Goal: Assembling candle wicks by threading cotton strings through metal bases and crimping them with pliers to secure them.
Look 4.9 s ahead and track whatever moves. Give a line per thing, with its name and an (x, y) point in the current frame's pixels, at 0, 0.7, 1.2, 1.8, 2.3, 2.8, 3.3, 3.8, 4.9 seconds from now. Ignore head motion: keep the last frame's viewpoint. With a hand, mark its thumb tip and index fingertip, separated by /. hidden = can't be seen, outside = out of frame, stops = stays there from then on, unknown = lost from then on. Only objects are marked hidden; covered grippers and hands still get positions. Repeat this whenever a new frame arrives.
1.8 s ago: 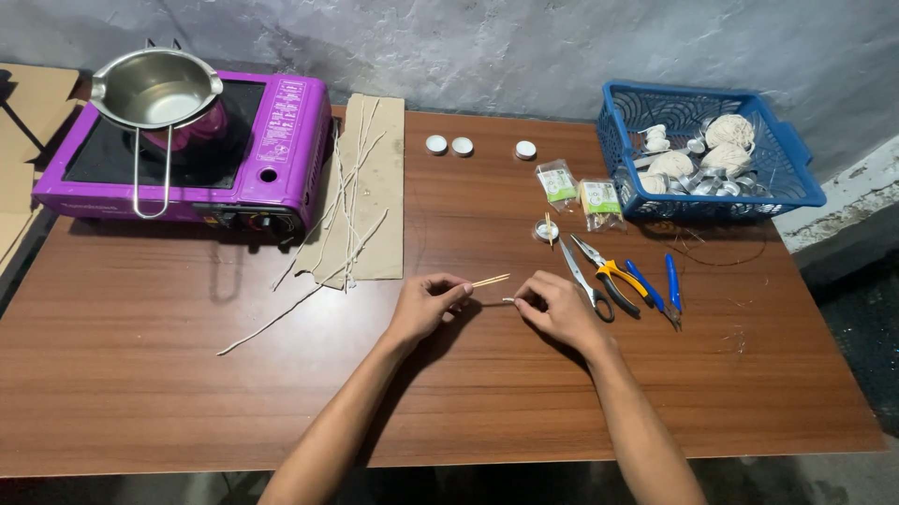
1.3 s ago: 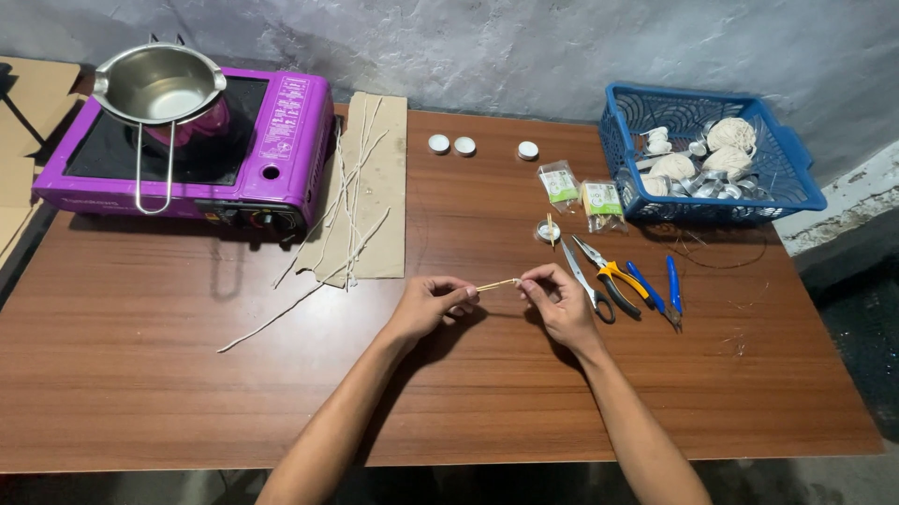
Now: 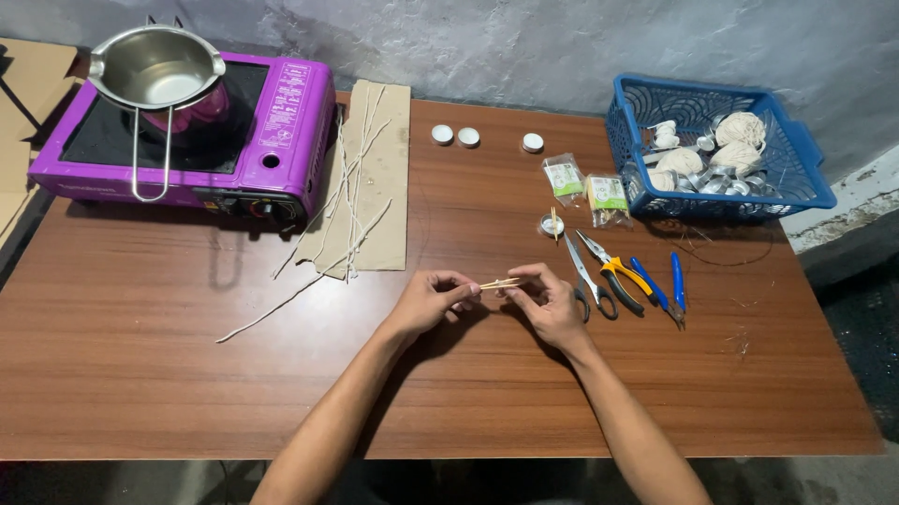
left hand: (478, 289)/(478, 289) (478, 293)/(477, 295) (477, 293)/(478, 295) (478, 291)/(478, 294) (475, 291)/(478, 293) (476, 292)/(479, 294) (483, 300)/(496, 280) (481, 302)/(485, 299) (486, 292)/(494, 289)
right hand: (506, 293)/(507, 274) (501, 296)/(498, 280) (502, 297)/(496, 282) (501, 290)/(496, 284) (503, 292)/(496, 292) (504, 294)/(498, 293) (505, 292)/(499, 292) (501, 295)/(498, 296) (502, 295)/(509, 264)

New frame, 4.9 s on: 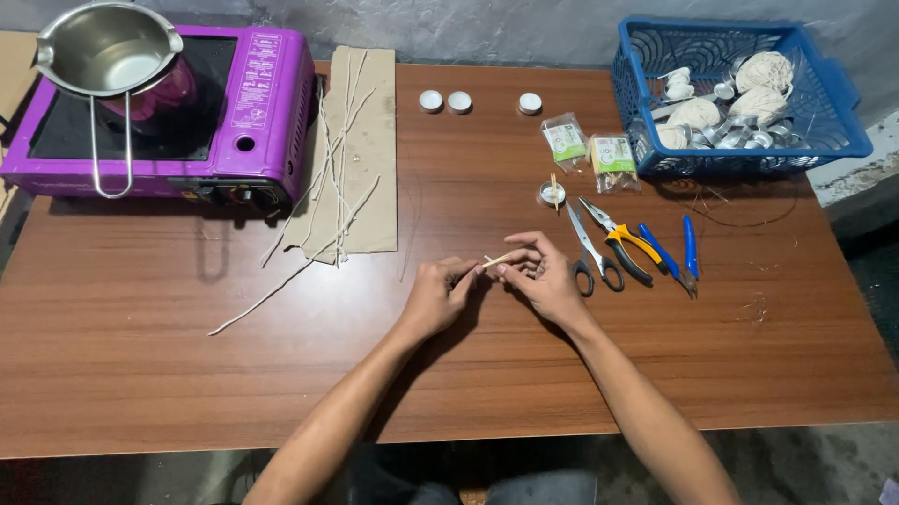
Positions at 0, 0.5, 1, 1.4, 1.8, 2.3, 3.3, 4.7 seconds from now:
left hand: (482, 270)/(490, 266) (476, 272)/(488, 267) (477, 282)/(479, 283) (477, 281)/(482, 281) (478, 267)/(486, 266) (482, 268)/(490, 262) (474, 282)/(479, 281) (490, 273)/(489, 265)
right hand: (500, 271)/(506, 238) (492, 283)/(491, 256) (498, 278)/(496, 277) (500, 270)/(495, 267) (501, 267)/(497, 262) (495, 273)/(495, 270) stops

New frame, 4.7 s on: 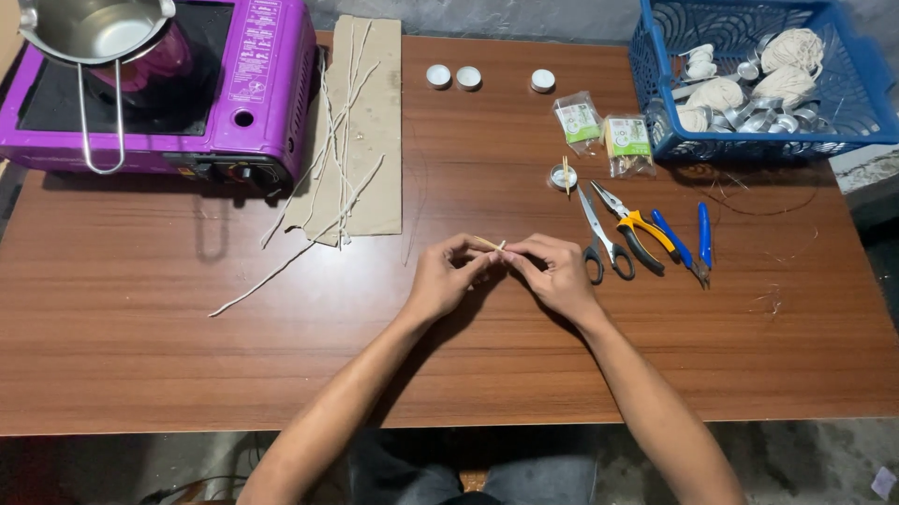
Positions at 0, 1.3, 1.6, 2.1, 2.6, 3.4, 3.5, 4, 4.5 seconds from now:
pair of wooden toothpicks: (493, 245) (500, 258) (498, 257) (503, 255) (502, 257) (496, 247) (494, 245) (417, 181) (372, 170)
short wick with metal base: (501, 247) (504, 262) (501, 260) (504, 256) (502, 259) (489, 248) (487, 246) (409, 189) (370, 177)
left hand: (497, 257)/(496, 248) (485, 266)/(487, 264) (481, 268)/(483, 269) (490, 266)/(493, 263) (489, 268)/(489, 272) (479, 264)/(485, 258) (476, 263)/(482, 258) (401, 201)/(406, 194) (363, 186)/(369, 180)
right hand: (506, 256)/(499, 254) (512, 259)/(508, 258) (511, 259)/(505, 258) (513, 258)/(508, 258) (510, 258)/(504, 258) (689, 210)/(685, 209) (691, 211)/(690, 210) (517, 220)/(513, 212) (450, 201)/(441, 192)

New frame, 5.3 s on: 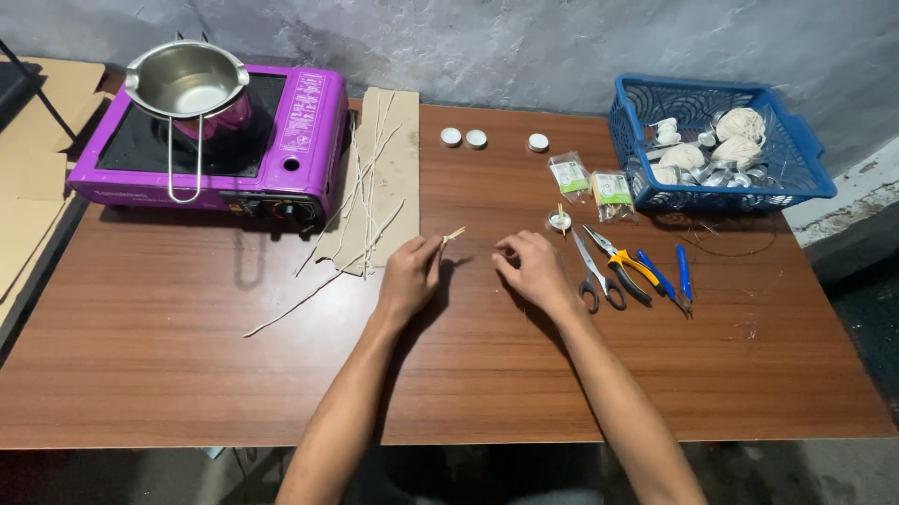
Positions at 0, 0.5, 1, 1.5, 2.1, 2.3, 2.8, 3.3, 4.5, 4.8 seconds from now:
pair of wooden toothpicks: (452, 236) (464, 244) (469, 247) (475, 250) (476, 251) (478, 253) (475, 257) (475, 259) stops
short wick with metal base: (445, 240) (457, 247) (463, 251) (468, 253) (469, 254) (472, 256) (473, 258) (473, 260) stops
left hand: (443, 249)/(445, 247) (452, 257)/(458, 254) (456, 260)/(461, 258) (462, 264)/(465, 262) (462, 264)/(465, 263) (464, 267)/(467, 265) (466, 268)/(469, 265) (465, 270)/(468, 266) (464, 272)/(471, 270) (469, 271)/(477, 270)
right hand: (498, 259)/(498, 252) (501, 257)/(499, 255) (509, 266)/(506, 256) (523, 257)/(514, 252) (500, 270)/(498, 248) (489, 269)/(484, 259) stops

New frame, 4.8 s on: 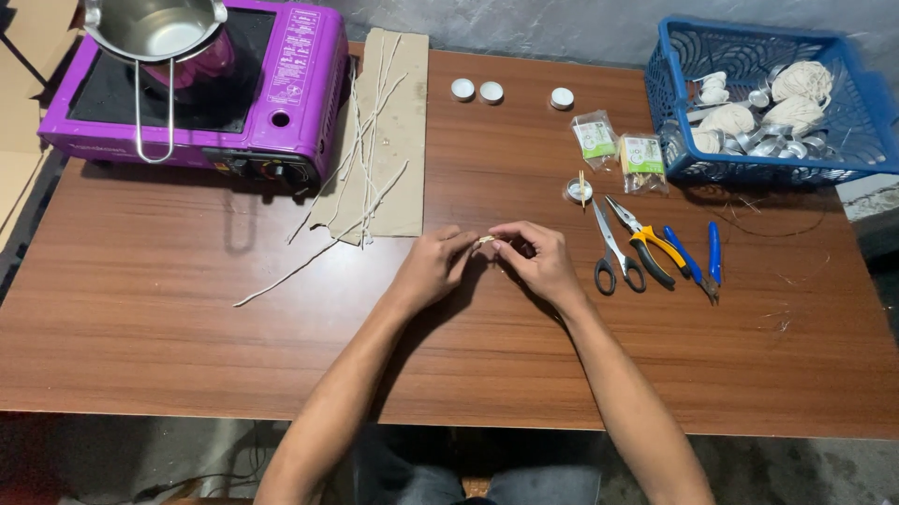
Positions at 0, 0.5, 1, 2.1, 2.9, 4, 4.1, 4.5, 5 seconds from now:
pair of wooden toothpicks: (486, 238) (487, 243) (487, 241) (492, 270) (498, 250) stops
short wick with metal base: (483, 240) (486, 244) (484, 243) (491, 267) (495, 251) stops
left hand: (475, 246)/(483, 245) (477, 250)/(484, 249) (478, 251)/(488, 246) (477, 274)/(493, 274) (482, 257)/(493, 253) (486, 258)/(493, 257) (488, 254)/(496, 253) (487, 254)/(497, 250) (481, 258)/(488, 267)
right hand: (493, 242)/(489, 230) (494, 245)/(491, 238) (495, 244)/(494, 240) (498, 273)/(495, 271) (502, 256)/(498, 248) (505, 245)/(501, 245) (503, 246)/(498, 246) (498, 254)/(495, 253) (505, 255)/(500, 250)

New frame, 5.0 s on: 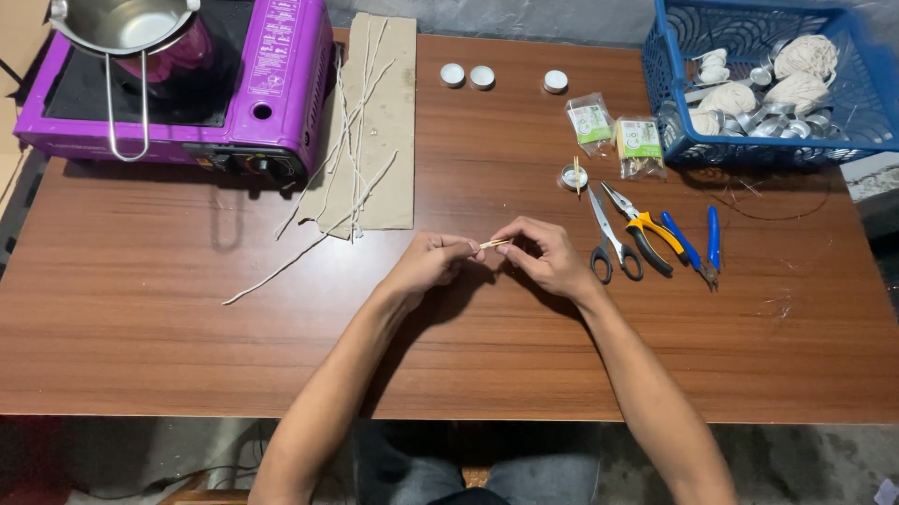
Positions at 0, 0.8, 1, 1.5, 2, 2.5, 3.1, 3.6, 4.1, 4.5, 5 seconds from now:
pair of wooden toothpicks: (493, 244) (490, 253) (488, 252) (490, 251) (493, 268) (488, 260) (486, 238) (481, 232) (476, 215) (465, 202) (447, 189)
short wick with metal base: (490, 244) (485, 250) (485, 249) (489, 248) (487, 266) (487, 260) (478, 241) (473, 236) (466, 220) (456, 210) (440, 196)
thin copper wire piece: hidden hidden hidden hidden hidden hidden (495, 248) (499, 239) (495, 227) (478, 228) (471, 222)
left hand: (474, 248)/(481, 257) (475, 255)/(480, 264) (477, 255)/(482, 265) (478, 253)/(484, 262) (476, 270)/(480, 279) (475, 263)/(485, 270) (475, 242)/(485, 251) (477, 238)/(484, 238) (461, 224)/(472, 230) (449, 215)/(462, 217) (434, 203)/(445, 205)
right hand: (498, 246)/(493, 240) (496, 256)/(489, 254) (498, 259)/(492, 257) (501, 256)/(493, 253) (501, 265)/(492, 264) (498, 261)/(503, 260) (492, 262)/(501, 261) (507, 247)/(498, 220) (501, 233)/(503, 230) (492, 243)/(499, 235) (492, 245)/(498, 243)

